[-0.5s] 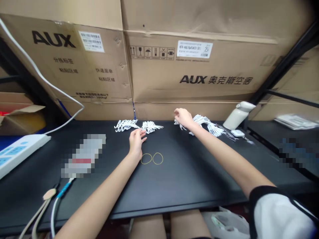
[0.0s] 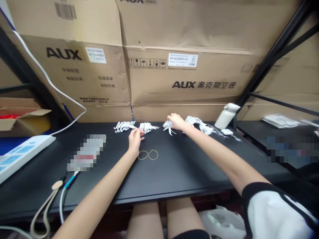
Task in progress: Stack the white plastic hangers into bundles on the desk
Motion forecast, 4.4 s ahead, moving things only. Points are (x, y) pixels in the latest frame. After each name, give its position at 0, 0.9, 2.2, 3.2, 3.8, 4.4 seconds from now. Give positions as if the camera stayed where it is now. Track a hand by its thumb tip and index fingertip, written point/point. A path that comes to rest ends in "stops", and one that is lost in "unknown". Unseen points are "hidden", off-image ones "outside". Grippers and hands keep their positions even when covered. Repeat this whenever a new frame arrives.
bundle of white plastic hangers: (168, 126) (167, 136) (159, 140) (165, 146) stops
left hand: (141, 129)/(142, 130) (161, 136)/(161, 134) (159, 137)/(157, 138) (160, 144)/(163, 144) (161, 142)/(162, 147) (161, 143)/(163, 148)
right hand: (171, 126)/(168, 122) (160, 136)/(167, 131) (159, 140)/(158, 138) (164, 136)/(168, 139) (162, 137)/(166, 140) (164, 136)/(169, 143)

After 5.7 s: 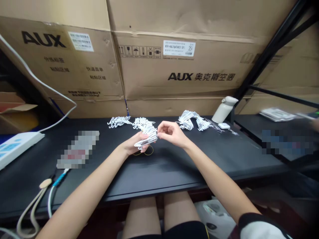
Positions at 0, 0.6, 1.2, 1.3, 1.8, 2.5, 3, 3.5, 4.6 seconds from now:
bundle of white plastic hangers: (148, 136) (152, 135) (150, 136) (150, 137) (149, 136) (150, 138) (151, 134) (154, 134) (156, 137)
left hand: (150, 137)/(153, 141) (157, 138)/(158, 138) (156, 136)/(157, 140) (157, 137)/(156, 141) (153, 134)/(155, 137) (152, 140)/(157, 143) (150, 127)/(156, 131) (156, 133)/(157, 132) (158, 136)/(157, 140)

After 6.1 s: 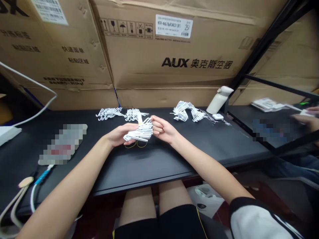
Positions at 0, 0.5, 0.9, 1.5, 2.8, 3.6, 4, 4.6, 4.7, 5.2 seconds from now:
bundle of white plastic hangers: (142, 131) (141, 133) (139, 126) (139, 127) (142, 121) (139, 125) (135, 127) (137, 128) stops
yellow rubber band: (141, 122) (139, 122) hidden hidden hidden hidden (144, 126) (144, 127) stops
left hand: (140, 129)/(144, 133) (139, 130)/(142, 134) (138, 121)/(141, 126) (139, 121)/(144, 127) (146, 127)/(143, 116) (146, 125)/(145, 125) (144, 123)/(142, 126) unknown
right hand: (151, 117)/(154, 121) (148, 121)/(152, 125) (149, 122)/(149, 122) (147, 124)/(149, 126) (148, 122)/(150, 127) (143, 134)/(146, 134) (146, 125)/(148, 128) (145, 127)/(147, 127) (144, 130)/(145, 128) (145, 130)/(146, 132)

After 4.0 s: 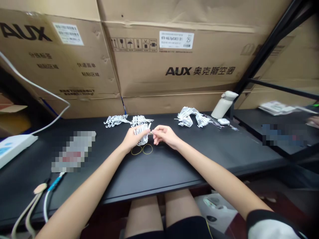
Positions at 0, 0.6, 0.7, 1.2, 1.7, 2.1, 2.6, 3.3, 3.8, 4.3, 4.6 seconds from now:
bundle of white plastic hangers: (142, 133) (145, 136) (145, 137) (144, 141) (134, 135) (126, 132) (126, 134) (127, 134) (127, 134) hidden (110, 145)
yellow rubber band: (151, 133) (151, 133) (151, 134) (152, 135) (160, 129) (158, 129) (155, 137) (151, 143) (152, 146) stops
right hand: (152, 132)/(154, 134) (151, 134)/(153, 133) (151, 136)/(151, 135) (152, 137)/(153, 138) (161, 131)/(162, 132) (159, 129)/(161, 128) (156, 132)/(154, 132) (153, 139)/(151, 138) (154, 142)/(153, 143) (150, 135)/(149, 125) (146, 137)/(147, 138)

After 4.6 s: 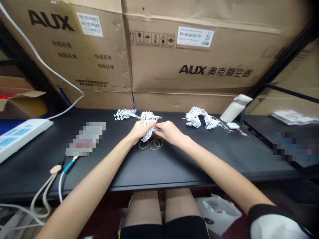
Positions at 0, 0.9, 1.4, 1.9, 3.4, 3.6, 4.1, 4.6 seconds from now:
bundle of white plastic hangers: (149, 129) (162, 113) (165, 115) (171, 116) stops
bundle of white plastic hangers: (193, 118) (193, 118) (193, 118) (193, 118) (167, 122) (151, 130) (152, 130) (150, 128)
left hand: (156, 121)/(156, 125) (142, 112)/(144, 116) (142, 112)/(145, 117) (143, 113)/(145, 117) (148, 121)/(150, 124) (155, 133)/(158, 130) (158, 139)/(159, 131) (157, 137)/(157, 130)
right hand: (154, 132)/(155, 133) (166, 117)/(170, 119) (173, 117)/(172, 114) (166, 119)/(163, 111) (173, 124)/(172, 126) (158, 136)/(155, 138) (159, 134)/(158, 133) (160, 133)/(161, 135)

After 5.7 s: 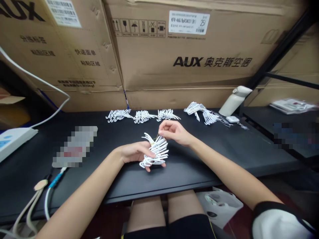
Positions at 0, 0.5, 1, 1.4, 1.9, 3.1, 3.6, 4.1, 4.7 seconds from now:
bundle of white plastic hangers: (156, 151) (150, 146) (162, 158) (161, 145) (161, 142) (166, 146) (165, 142) (169, 135) (168, 139)
yellow rubber band: (155, 141) (144, 138) (159, 144) (157, 136) (157, 133) (160, 140) (157, 134) (153, 134) (154, 142)
left hand: (157, 157)/(163, 157) (147, 155)/(162, 151) (160, 169)/(169, 164) (164, 152)/(170, 146) (171, 147)/(168, 139) (150, 130)/(160, 138) (153, 127)/(151, 132) (155, 132)/(151, 137) (153, 142)/(152, 144)
right hand: (160, 134)/(161, 133) (161, 137)/(162, 139) (156, 136)/(158, 136) (162, 121)/(160, 125) (159, 128)/(162, 135) (161, 131)/(161, 137) (161, 129)/(160, 134) (169, 123)/(167, 128) (166, 127)/(167, 132)

